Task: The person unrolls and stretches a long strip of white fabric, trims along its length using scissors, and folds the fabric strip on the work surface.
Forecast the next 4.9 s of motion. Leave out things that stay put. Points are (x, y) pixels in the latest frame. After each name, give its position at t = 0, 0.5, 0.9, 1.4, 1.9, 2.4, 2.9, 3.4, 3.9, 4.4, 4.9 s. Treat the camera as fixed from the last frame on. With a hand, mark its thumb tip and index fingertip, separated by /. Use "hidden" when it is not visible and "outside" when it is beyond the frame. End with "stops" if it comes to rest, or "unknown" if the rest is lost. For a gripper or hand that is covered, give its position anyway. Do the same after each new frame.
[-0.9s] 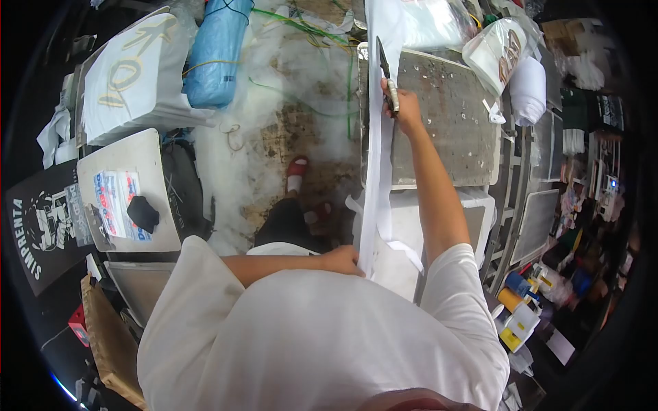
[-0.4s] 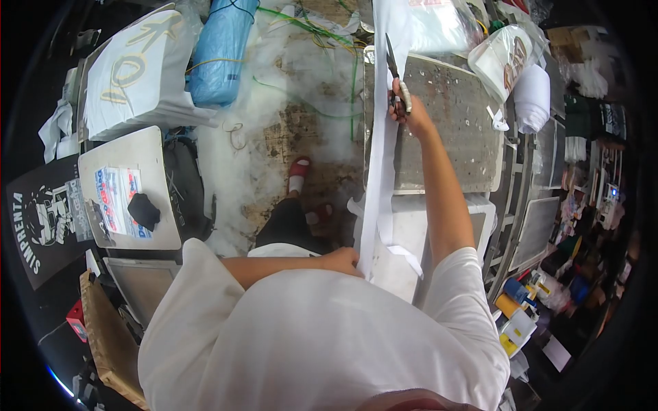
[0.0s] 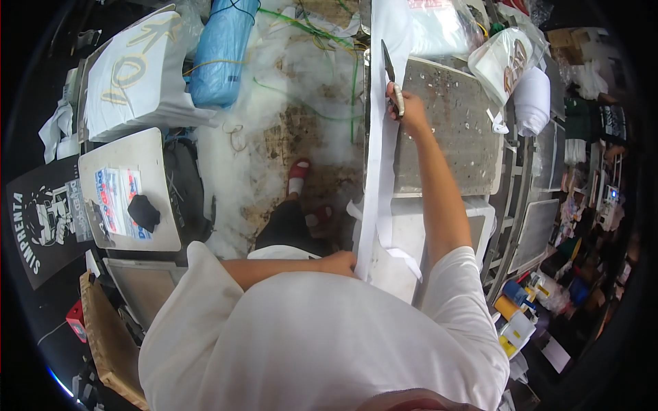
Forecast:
scissors: (393, 79) (391, 74) (392, 67) (389, 64) (390, 55) (392, 54) (430, 204) (413, 241) (411, 286) (408, 318) (407, 334)
long white fabric strip: (378, 128) (378, 124) (377, 118) (377, 119) (376, 115) (375, 116) (374, 147) (389, 191) (402, 223) (410, 216) (407, 208)
left hand: (360, 285)/(351, 274) (363, 286)/(361, 277) (365, 285)/(361, 277) (364, 285)/(360, 278) (361, 284)/(359, 277) (361, 281)/(363, 273) (357, 285)/(362, 274) (373, 285)/(375, 277) (387, 306)/(386, 301) (372, 331)/(369, 326) (366, 349)/(355, 343)
right hand: (388, 84)/(385, 99) (387, 77)/(384, 95) (389, 71)/(386, 91) (385, 67)/(385, 88) (386, 56)/(386, 77) (391, 52)/(386, 69) (412, 226)/(425, 214) (409, 263)/(421, 254) (404, 301)/(416, 295) (400, 334)/(409, 330) (396, 349)/(407, 346)

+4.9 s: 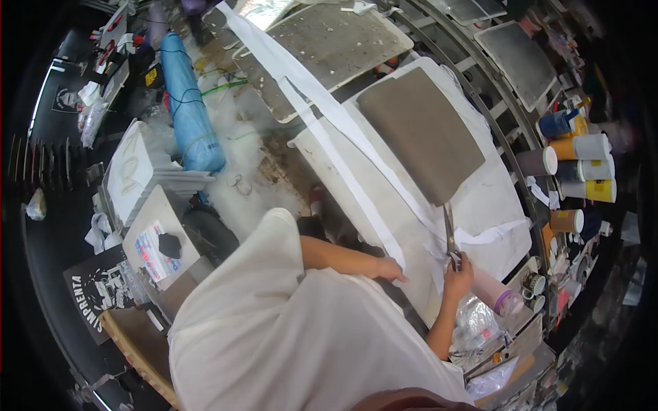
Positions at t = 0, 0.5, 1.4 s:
scissors: (451, 238) (380, 182) (382, 181)
long white fabric strip: (321, 108) (300, 85) (294, 81)
left hand: (408, 281)/(395, 282) (300, 122)/(303, 130) (212, 28)/(215, 32)
right hand: (452, 265)/(462, 254) (396, 205)/(401, 187) (411, 176)/(415, 178)

